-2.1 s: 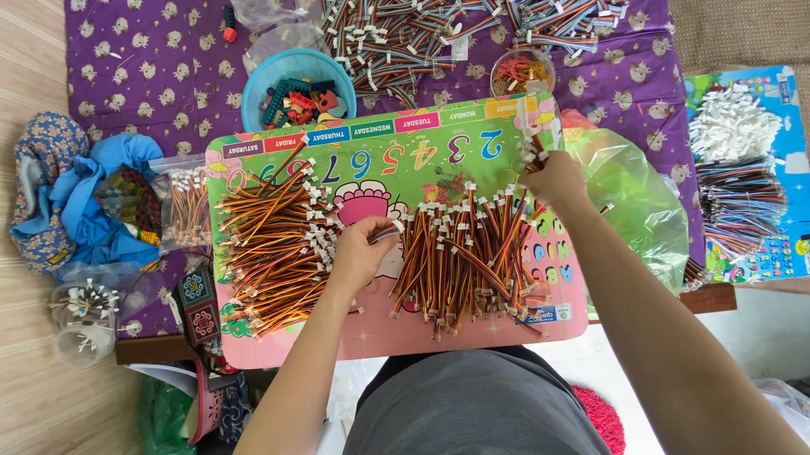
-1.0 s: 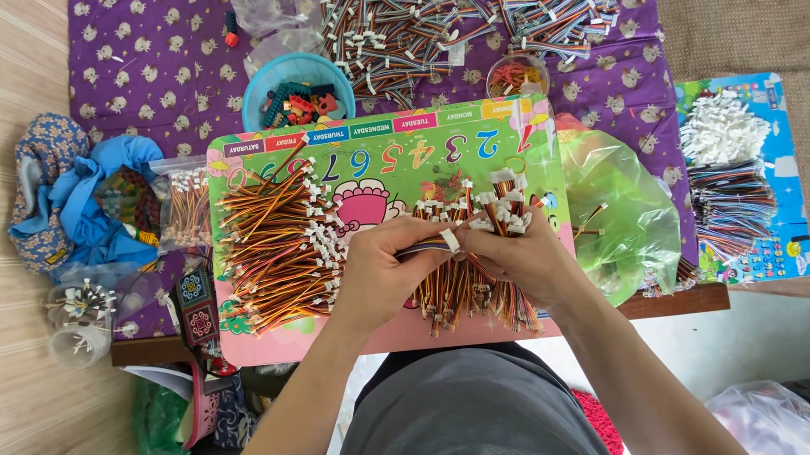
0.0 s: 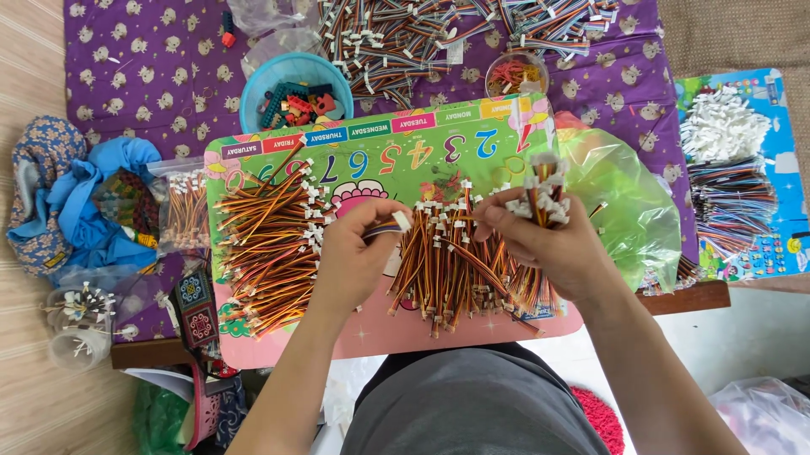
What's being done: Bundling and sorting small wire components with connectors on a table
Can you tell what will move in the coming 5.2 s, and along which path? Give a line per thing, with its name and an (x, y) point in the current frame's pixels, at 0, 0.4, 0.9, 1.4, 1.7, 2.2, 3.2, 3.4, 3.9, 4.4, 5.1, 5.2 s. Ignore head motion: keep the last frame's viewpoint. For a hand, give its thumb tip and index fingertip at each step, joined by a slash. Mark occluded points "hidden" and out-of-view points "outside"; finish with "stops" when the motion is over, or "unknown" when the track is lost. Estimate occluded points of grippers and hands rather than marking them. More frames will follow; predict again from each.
bundle of orange wires with white connectors: (540, 212) (575, 204) (556, 217) (492, 223) (456, 227) (477, 229) (490, 247) (502, 241) (492, 257) (583, 221) (539, 209) (547, 207)
short multicolored ribbon cable with white connector: (386, 226) (376, 231) (391, 222) (375, 222) (392, 231) (396, 237) (402, 252) (408, 258) (420, 250) (351, 225) (393, 236) (386, 231)
left hand: (401, 227)/(414, 214) (383, 237)/(382, 231) (391, 234)/(390, 225) (385, 231)/(390, 235) (405, 236)/(411, 228) (415, 245)/(425, 227) (429, 252)/(436, 236) (433, 297)/(439, 237) (438, 248)/(440, 226) (369, 228)/(370, 231) (393, 246)/(393, 236) (394, 242)/(391, 233)
right hand: (488, 211)/(479, 211) (520, 184)/(512, 184) (506, 195)/(501, 195) (447, 226)/(445, 229) (419, 230)/(419, 240) (427, 235)/(426, 232) (441, 247)/(436, 241) (449, 245)/(447, 239) (446, 245)/(442, 244) (546, 199)/(566, 214) (518, 230)/(535, 235) (523, 227)/(542, 234)

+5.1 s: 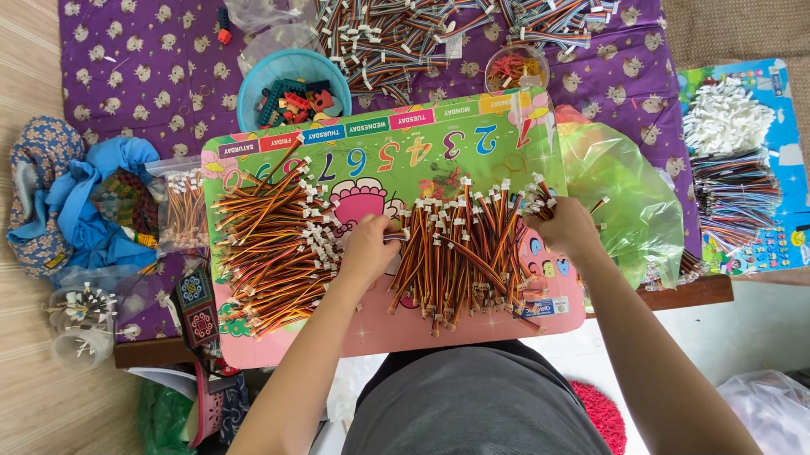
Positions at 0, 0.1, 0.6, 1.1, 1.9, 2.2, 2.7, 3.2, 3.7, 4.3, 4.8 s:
bundle of orange wires with white connectors: (542, 205) (550, 202) (572, 212) (547, 229) (542, 237) (526, 239) (569, 228) (494, 254) (496, 245) (533, 253) (537, 251)
short multicolored ribbon cable with white connector: (395, 234) (388, 228) (395, 216) (453, 248) (434, 255) (449, 257) (389, 193) (427, 183) (397, 181) (449, 262) (436, 264)
left hand: (395, 243)/(394, 233) (396, 239)/(393, 231) (418, 221)/(415, 205) (468, 258)/(478, 234) (462, 275)/(470, 230) (465, 257)/(469, 237) (407, 204)/(403, 189) (416, 181)/(421, 177) (400, 185)/(407, 169) (466, 248)/(476, 235) (477, 300)/(480, 234)
right hand: (520, 226)/(538, 231) (526, 223)/(546, 230) (542, 208)/(587, 233) (483, 247)/(489, 230) (482, 239)/(487, 247) (476, 243)/(475, 251) (541, 202)/(547, 205) (495, 272)/(491, 257) (472, 263)/(486, 251) (481, 240)/(480, 248) (479, 244)/(490, 261)

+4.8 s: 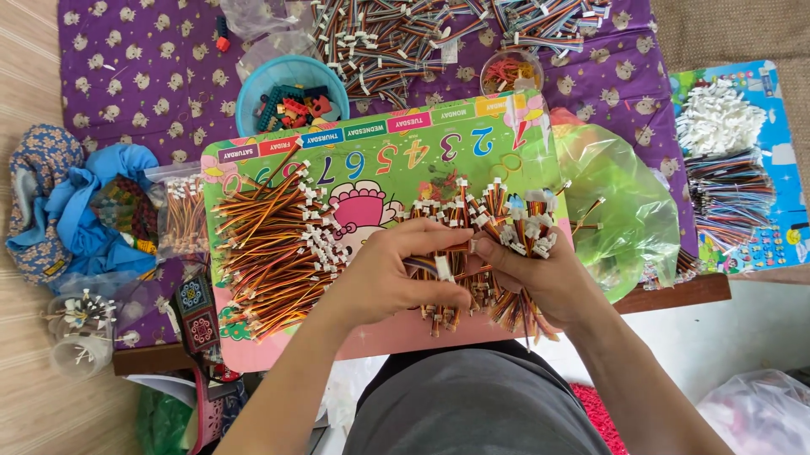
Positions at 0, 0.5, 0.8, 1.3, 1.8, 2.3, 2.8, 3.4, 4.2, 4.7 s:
bundle of orange wires with white connectors: (525, 250) (515, 239) (558, 229) (595, 198) (621, 181) (569, 207) (528, 224) (539, 240) (534, 241) (530, 249)
short multicolored ribbon cable with white connector: (427, 264) (445, 249) (434, 211) (453, 163) (459, 165) (438, 172) (473, 202) (456, 231) (451, 247) (457, 254)
left hand: (466, 299)/(469, 235) (463, 250)/(464, 231) (462, 230)/(456, 196) (449, 168)/(452, 162) (439, 172)/(445, 174) (433, 177)/(430, 171) (480, 204)/(484, 191) (469, 243)/(480, 221) (470, 247)/(482, 231) (471, 255)/(479, 236)
right hand: (469, 243)/(480, 260) (463, 237)/(466, 252) (532, 188)/(535, 207) (566, 192)/(564, 184) (581, 174)/(583, 169) (532, 188)/(528, 190) (488, 198)/(494, 201) (489, 233)/(494, 219) (479, 232)/(499, 247) (476, 241)/(499, 257)

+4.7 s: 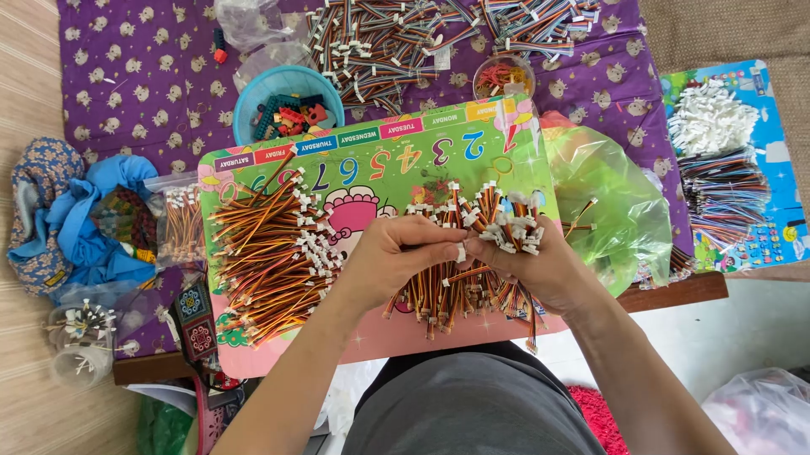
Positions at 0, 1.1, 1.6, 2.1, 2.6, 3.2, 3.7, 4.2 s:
bundle of orange wires with white connectors: (513, 243) (472, 287) (471, 262) (524, 238) (516, 239) (520, 234) (523, 264) (493, 290)
short multicolored ribbon cable with white connector: (443, 250) (444, 188) (426, 177) (420, 179) (446, 232) (445, 239) (455, 261) (410, 181)
left hand: (457, 251)/(464, 231) (436, 194)/(436, 188) (432, 188)/(425, 185) (442, 192)/(445, 181) (455, 233)/(473, 216) (463, 242)/(470, 222) (480, 271)/(476, 250) (420, 189)/(421, 183)
right hand: (461, 237)/(483, 251) (467, 292)/(452, 282) (489, 270)/(460, 255) (483, 226)/(484, 221) (469, 222)/(471, 226) (462, 233)/(470, 245) (495, 222)/(494, 234) (459, 299)/(456, 295)

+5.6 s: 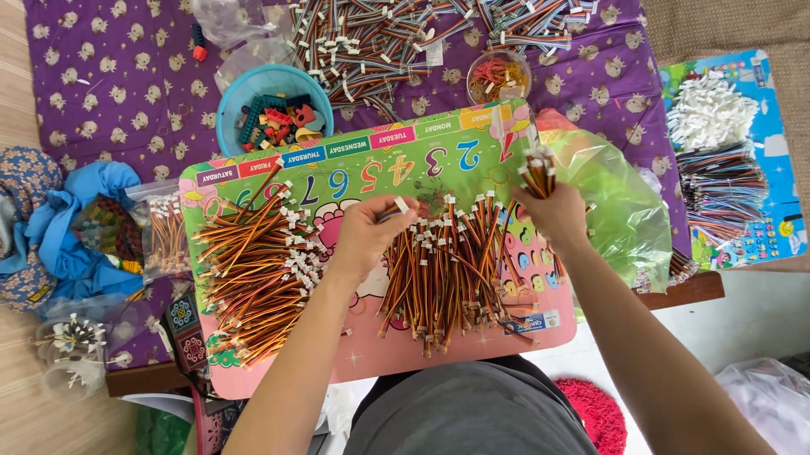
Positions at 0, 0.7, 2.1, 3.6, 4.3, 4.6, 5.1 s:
bundle of orange wires with white connectors: (539, 179) (564, 234) (527, 260) (523, 184) (547, 203) (570, 226) (568, 263)
short multicolored ribbon cable with white connector: (390, 211) (465, 247) (461, 267) (430, 189) (435, 237) (473, 244) (468, 261)
left hand: (416, 218)/(415, 205) (505, 252)/(506, 239) (482, 274)/(483, 253) (434, 198)/(433, 188) (458, 246)/(459, 233) (495, 254)/(500, 236) (483, 260)/(496, 238)
right hand: (507, 191)/(526, 209) (509, 253)/(510, 243) (483, 260)/(494, 277) (509, 215)/(515, 217) (518, 218)/(529, 215) (523, 231)/(547, 241) (511, 263)/(522, 268)

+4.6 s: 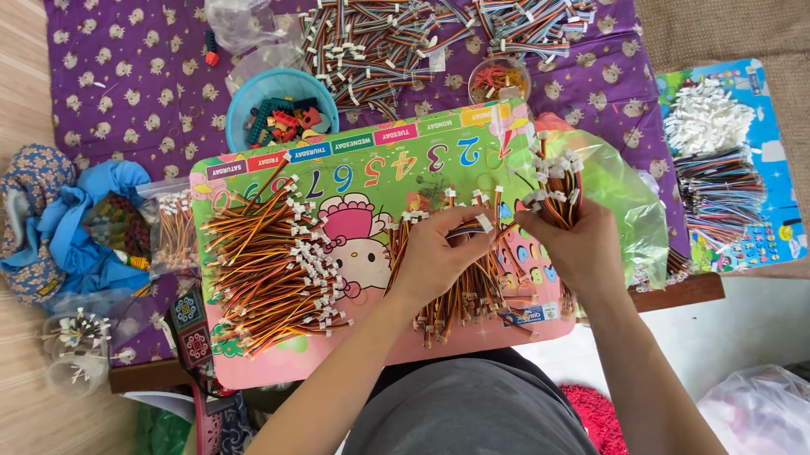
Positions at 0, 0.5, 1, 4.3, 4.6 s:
bundle of orange wires with white connectors: (559, 209) (556, 239) (546, 247) (434, 228) (494, 212)
short multicolored ribbon cable with white connector: (468, 227) (462, 240) (463, 253) hidden hidden
left hand: (489, 237)/(494, 220) (477, 240)/(489, 218) (488, 256)/(494, 234) unknown
right hand: (516, 215)/(538, 224) (502, 241)/(514, 245) (497, 246)/(513, 258) (439, 245)/(440, 222) (491, 231)/(490, 208)

